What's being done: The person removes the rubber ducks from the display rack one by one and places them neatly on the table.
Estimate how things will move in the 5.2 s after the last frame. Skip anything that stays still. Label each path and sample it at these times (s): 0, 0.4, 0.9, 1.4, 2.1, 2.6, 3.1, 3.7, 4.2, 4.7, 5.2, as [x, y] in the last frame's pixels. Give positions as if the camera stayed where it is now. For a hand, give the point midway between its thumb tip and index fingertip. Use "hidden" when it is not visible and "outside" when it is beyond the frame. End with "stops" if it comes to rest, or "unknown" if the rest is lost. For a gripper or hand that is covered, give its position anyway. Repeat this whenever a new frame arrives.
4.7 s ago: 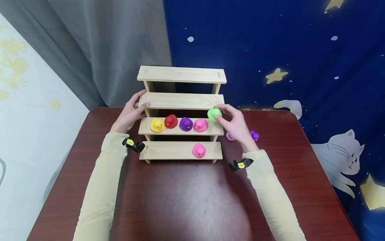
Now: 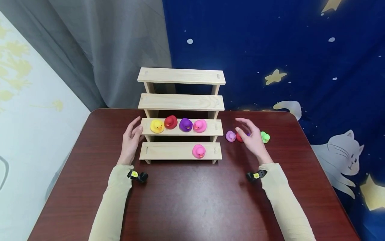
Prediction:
pink rubber duck: [200, 126] [200, 126] [200, 126] [200, 126] [202, 127] [209, 128] [216, 130] [231, 134] [233, 138] [233, 144] [233, 148]
right hand: [234, 124] [222, 124] [207, 123] [197, 123] [199, 125] [206, 126] [214, 129] [230, 132] [232, 137] [232, 143] [231, 147]

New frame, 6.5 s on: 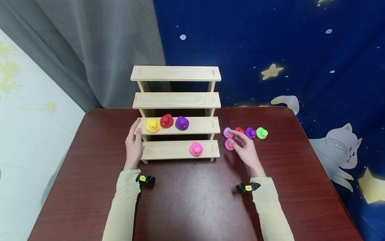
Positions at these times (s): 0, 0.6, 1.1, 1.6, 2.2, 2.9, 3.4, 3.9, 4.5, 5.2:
purple rubber duck: [182, 123] [182, 123] [182, 123] [182, 123] [182, 123] [183, 123] [186, 127] [194, 128] [209, 128] [226, 130]
right hand: [227, 137] [219, 133] [209, 131] [196, 126] [183, 120] [180, 122] [185, 126] [193, 128] [208, 127] [226, 129]

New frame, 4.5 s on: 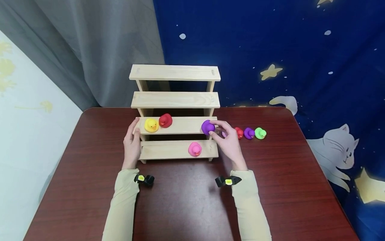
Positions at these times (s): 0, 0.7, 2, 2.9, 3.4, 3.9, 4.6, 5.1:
purple rubber duck: [208, 128] [225, 130] [241, 144] stops
right hand: [207, 127] [225, 129] [241, 143] [240, 140] [233, 137] [219, 134] [196, 131] [178, 129]

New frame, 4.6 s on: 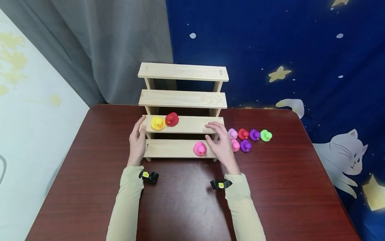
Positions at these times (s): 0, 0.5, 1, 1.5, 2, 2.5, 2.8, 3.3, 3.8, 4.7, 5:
red rubber duck: [172, 119] [172, 119] [172, 119] [173, 120] [173, 121] [179, 123] [183, 126] [194, 127] [207, 127] [231, 133] [242, 136]
right hand: [202, 131] [184, 129] [173, 121] [166, 117] [167, 119] [173, 121] [177, 123] [188, 125] [202, 126] [227, 132] [238, 136]

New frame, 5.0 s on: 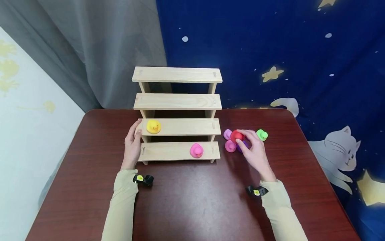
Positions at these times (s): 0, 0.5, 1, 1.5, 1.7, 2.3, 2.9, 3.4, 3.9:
red rubber duck: [237, 137] [250, 145] [254, 149] stops
right hand: [234, 136] [247, 144] [251, 148] [255, 148] [255, 147] [255, 144] [244, 142] [228, 138] [213, 131]

